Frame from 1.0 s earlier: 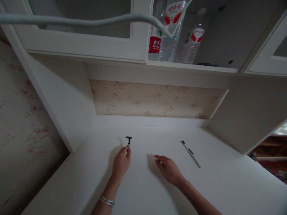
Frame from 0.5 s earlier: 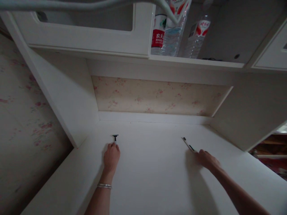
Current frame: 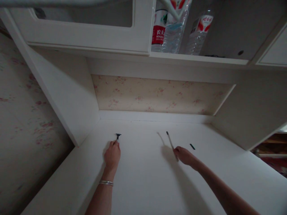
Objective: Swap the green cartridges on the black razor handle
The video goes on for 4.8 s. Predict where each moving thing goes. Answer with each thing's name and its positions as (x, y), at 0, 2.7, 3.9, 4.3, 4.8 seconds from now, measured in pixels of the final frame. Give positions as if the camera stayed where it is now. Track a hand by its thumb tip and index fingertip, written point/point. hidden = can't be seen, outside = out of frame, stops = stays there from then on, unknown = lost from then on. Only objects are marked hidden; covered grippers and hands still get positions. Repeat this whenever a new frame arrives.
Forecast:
green razor cartridge: (192, 146) hidden (125, 141) stops
left hand: (118, 144)/(117, 142) (114, 145)/(113, 141) (113, 144)/(115, 145) (114, 143)/(115, 144) (138, 149)/(139, 150)

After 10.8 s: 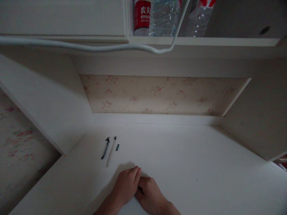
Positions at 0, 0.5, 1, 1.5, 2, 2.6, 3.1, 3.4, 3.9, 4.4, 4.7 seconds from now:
black razor handle: (105, 150) (105, 150) (105, 150) (105, 150) (105, 150) (105, 150) (105, 150) (105, 150) (107, 145) (105, 147) (113, 143)
green razor cartridge: (107, 139) (107, 139) (107, 139) (107, 139) (107, 139) (107, 139) (107, 139) (107, 139) (107, 139) (106, 138) (114, 133)
left hand: (140, 169)/(141, 176) (140, 170)/(141, 174) (140, 169)/(141, 175) (140, 170)/(141, 174) (140, 169)/(141, 174) (140, 169)/(141, 175) (140, 170)/(141, 175) (139, 168)/(139, 175) (108, 149)/(105, 154) (106, 153)/(103, 156) (112, 150)/(110, 155)
right hand: (136, 190)/(130, 191) (136, 189)/(130, 191) (136, 190)/(130, 191) (136, 190)/(130, 192) (136, 189)/(130, 191) (136, 190)/(129, 191) (137, 190)/(130, 191) (136, 189)/(130, 191) (134, 188)/(133, 196) (135, 189)/(134, 197) (135, 185)/(133, 193)

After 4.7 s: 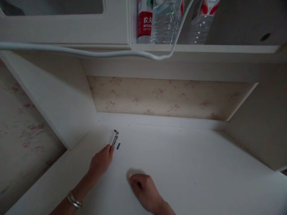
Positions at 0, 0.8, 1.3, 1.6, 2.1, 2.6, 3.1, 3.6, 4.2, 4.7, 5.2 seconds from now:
black razor handle: (114, 142) (152, 164) (150, 178) (146, 182) (147, 183) (148, 184) (149, 179) (150, 172) (149, 156) (144, 148) (143, 148)
green razor cartridge: (116, 131) (156, 150) (146, 157) (142, 162) (141, 164) (141, 164) (137, 158) (136, 157) (136, 161) (134, 162) (131, 160)
left hand: (113, 148)/(111, 152) (151, 173)/(152, 178) (137, 161)/(145, 159) (137, 163)/(144, 159) (137, 166)/(143, 161) (138, 168)/(142, 162) (134, 160)/(140, 157) (134, 159)/(139, 156) (139, 165)/(135, 157) (138, 166)/(132, 159) (136, 164)/(131, 157)
right hand: (133, 182)/(131, 190) (157, 155)/(150, 157) (151, 162)/(144, 169) (146, 167)/(141, 177) (146, 168)/(143, 180) (146, 168)/(144, 180) (148, 166)/(145, 179) (151, 163)/(145, 162) (149, 157)/(148, 157) (145, 148)/(146, 149) (144, 149)/(146, 150)

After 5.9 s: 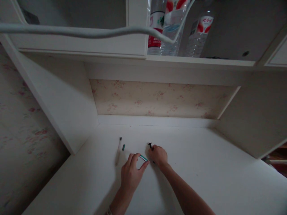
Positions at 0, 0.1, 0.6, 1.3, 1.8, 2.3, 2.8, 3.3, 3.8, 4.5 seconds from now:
white toothbrush: (118, 151) (118, 151) (118, 151) (118, 151) (118, 151) (118, 151) (118, 151) hidden hidden (143, 162)
green razor cartridge: (143, 158) (144, 158) (144, 158) (147, 161) (150, 162) (153, 167) (146, 157) (142, 155) (141, 155) (140, 153)
left hand: (146, 162)/(141, 156) (147, 162)/(141, 156) (147, 162)/(141, 156) (149, 165)/(145, 158) (150, 166)/(148, 157) (149, 167)/(151, 164) (141, 159)/(144, 156) (137, 157)/(138, 154) (136, 157)/(137, 153) (134, 156)/(136, 153)
right hand: (152, 149)/(152, 150) (152, 149)/(153, 150) (151, 149)/(150, 151) (150, 158)/(149, 165) (152, 158)/(152, 165) (154, 163)/(155, 169) unknown

